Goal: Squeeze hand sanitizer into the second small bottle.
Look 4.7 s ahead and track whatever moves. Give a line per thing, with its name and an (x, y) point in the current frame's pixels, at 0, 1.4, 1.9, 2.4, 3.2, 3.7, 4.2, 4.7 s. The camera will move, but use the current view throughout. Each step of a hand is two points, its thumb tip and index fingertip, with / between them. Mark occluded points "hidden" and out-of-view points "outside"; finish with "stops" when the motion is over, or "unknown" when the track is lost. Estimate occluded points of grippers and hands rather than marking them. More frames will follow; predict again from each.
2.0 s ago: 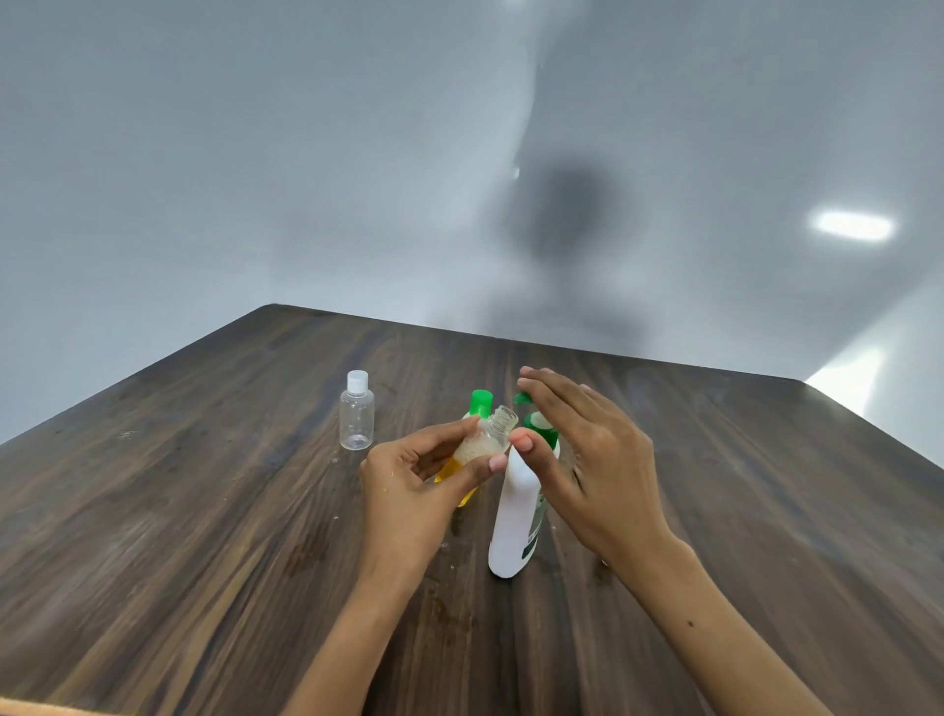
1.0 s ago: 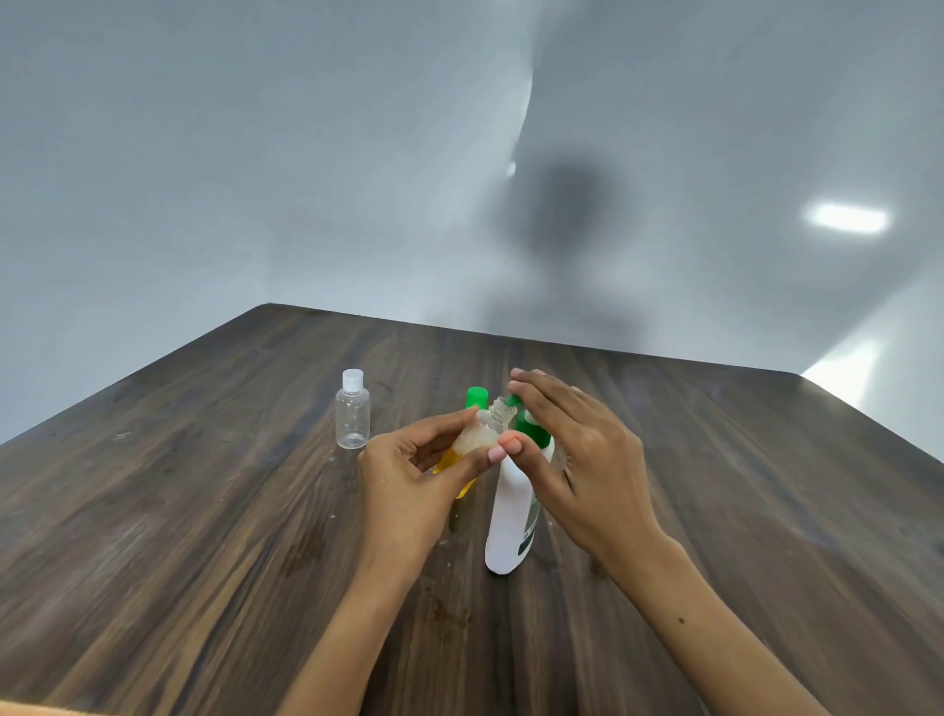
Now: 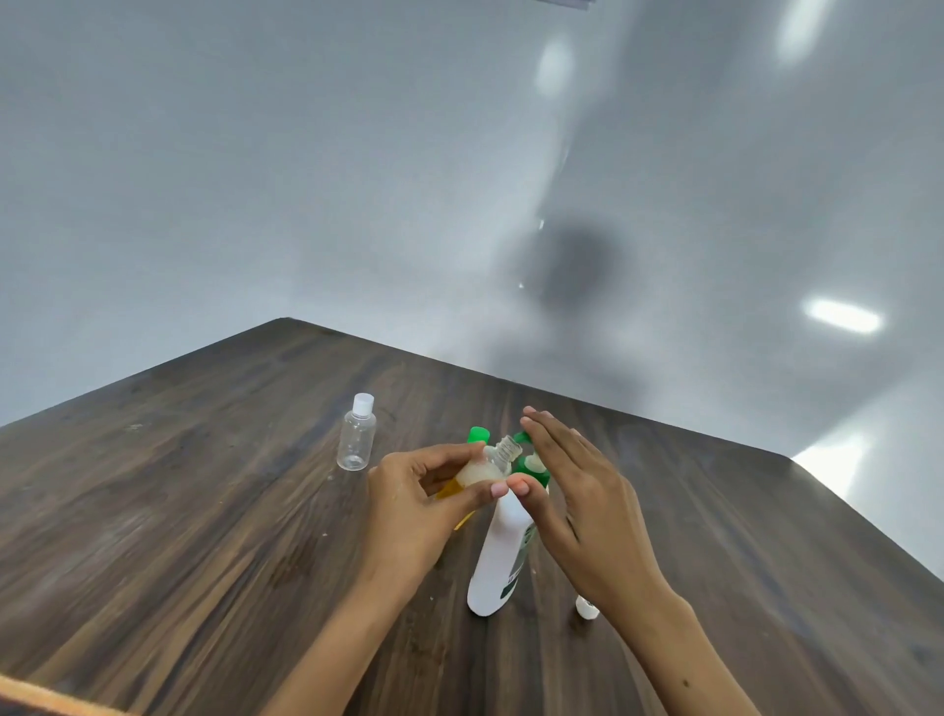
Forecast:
right hand: (513, 465)/(519, 416) (512, 458)/(514, 426) stops

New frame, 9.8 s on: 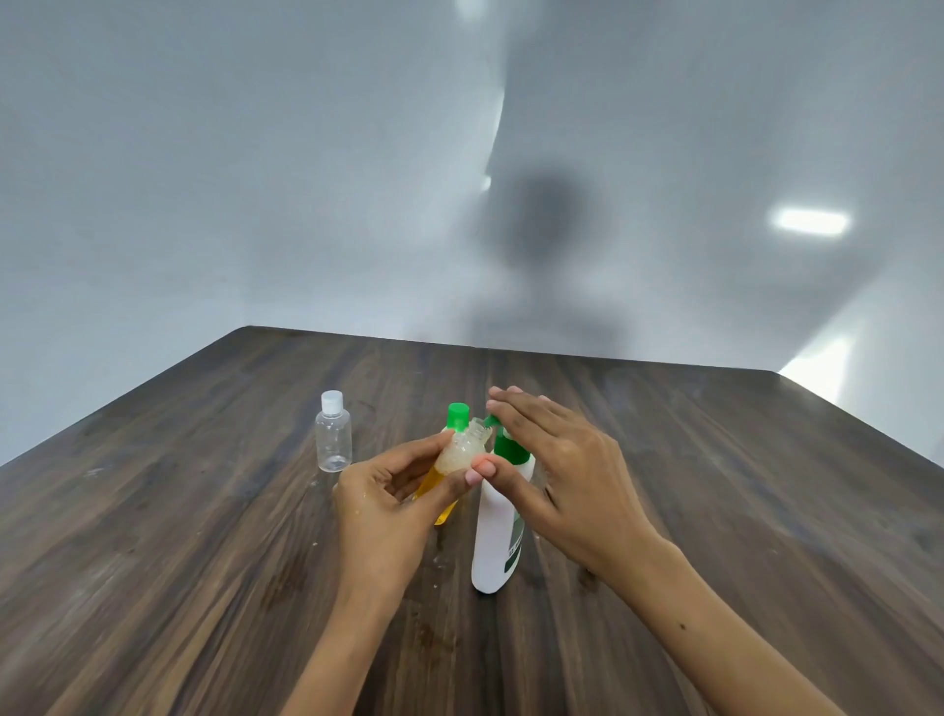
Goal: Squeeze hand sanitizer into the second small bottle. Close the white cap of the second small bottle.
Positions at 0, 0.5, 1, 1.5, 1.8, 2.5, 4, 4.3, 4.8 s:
small clear bottle of amber liquid: (451, 464) (447, 464) (449, 463) (446, 467) (452, 462) (449, 457) (428, 488) (368, 554) (464, 636)
left hand: (479, 476)/(456, 429) (476, 477)/(452, 431) (481, 476)/(454, 431) (475, 481)/(452, 433) (482, 477)/(458, 430) (483, 469)/(459, 423) (452, 496)/(427, 448) (396, 556)/(363, 509) (490, 645)/(461, 586)
right hand: (476, 445)/(485, 400) (474, 440)/(486, 397) (480, 434)/(486, 391) (471, 441)/(481, 399) (479, 436)/(487, 395) (477, 437)/(486, 394) (502, 426)/(499, 366) (465, 535)/(463, 495) (578, 582)/(572, 548)

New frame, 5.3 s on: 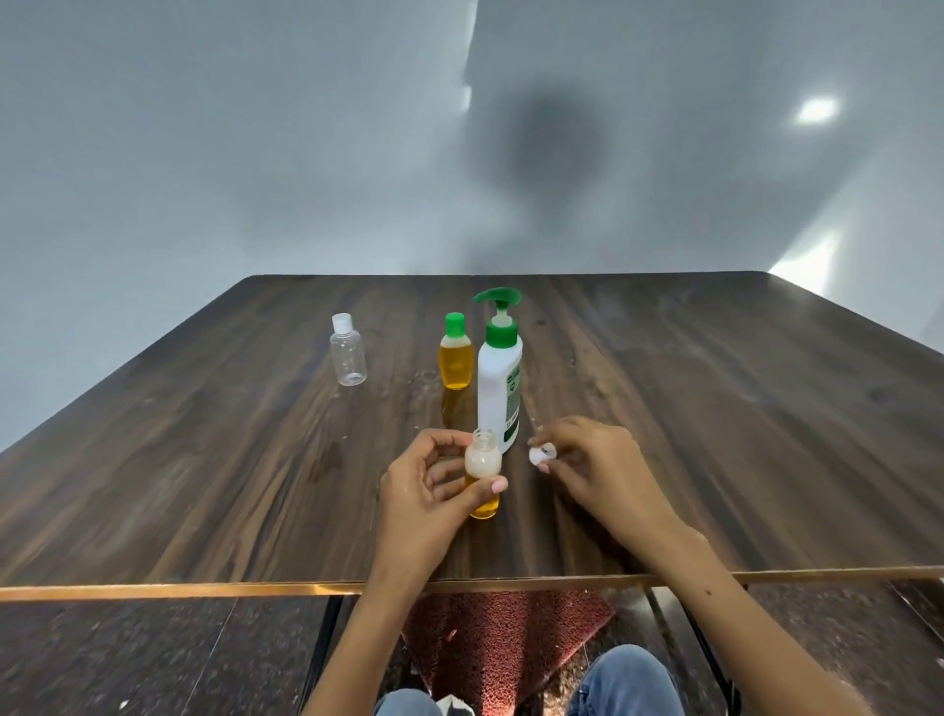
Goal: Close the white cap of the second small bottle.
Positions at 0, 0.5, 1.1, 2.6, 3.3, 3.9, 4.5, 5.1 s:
white flip-top cap: (541, 455) (485, 415) (481, 431) (481, 434) (485, 440) stops
left hand: (503, 486)/(476, 443) (501, 486)/(472, 452) (501, 485)/(473, 459) (500, 485)/(479, 456) (510, 473)/(466, 405) (504, 478)/(468, 418) (512, 477)/(478, 427) (504, 481)/(472, 426)
right hand: (540, 461)/(529, 444) (488, 420)/(485, 398) (460, 446)/(490, 421) (469, 449)/(472, 424) (471, 454)/(471, 434) (478, 445)/(457, 416) (481, 447)/(464, 430) (482, 451)/(466, 425)

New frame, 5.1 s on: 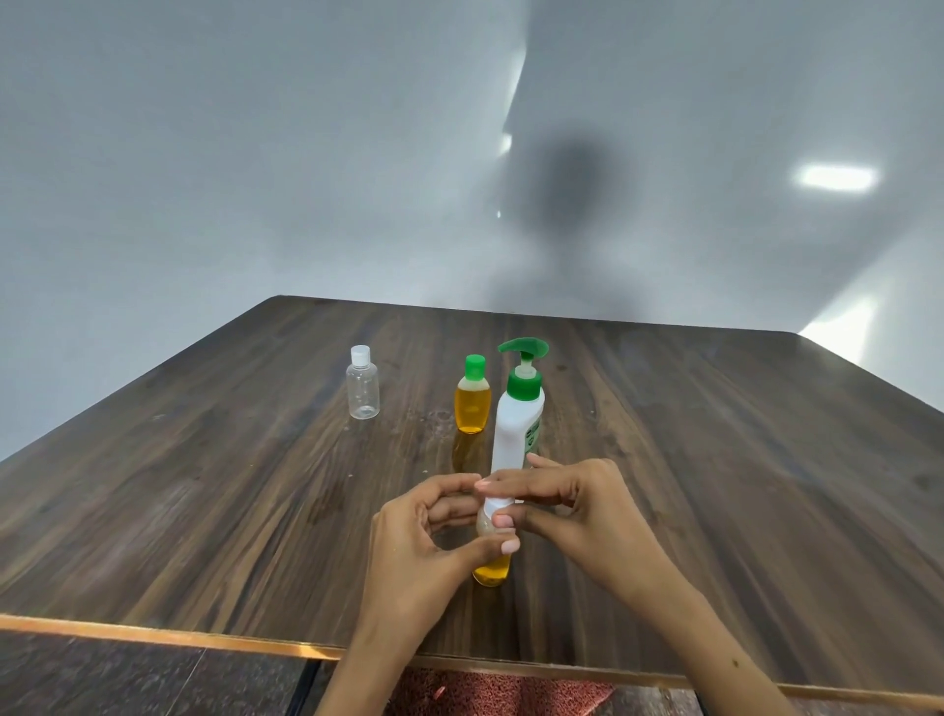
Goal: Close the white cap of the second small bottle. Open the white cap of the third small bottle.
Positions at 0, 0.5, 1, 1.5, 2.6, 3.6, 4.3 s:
small clear bottle of amber liquid: (494, 542) (456, 510) (418, 408) (421, 399) (414, 402) stops
white flip-top cap: (499, 505) (458, 470) (419, 376) stops
empty clear bottle with white cap: (361, 385) (361, 385) (361, 385) (361, 385) (364, 387) (424, 522) (426, 521)
left hand: (516, 548)/(486, 483) (482, 512)/(434, 455) (446, 395)/(400, 378) (449, 385)/(408, 381) (384, 387)/(361, 375) (456, 535)/(440, 493) (455, 534)/(442, 483)
right hand: (495, 512)/(481, 482) (527, 482)/(513, 441) (497, 486)/(480, 451) (509, 492)/(482, 456) (406, 514)/(389, 494) (406, 488)/(415, 457) (417, 480)/(403, 450)

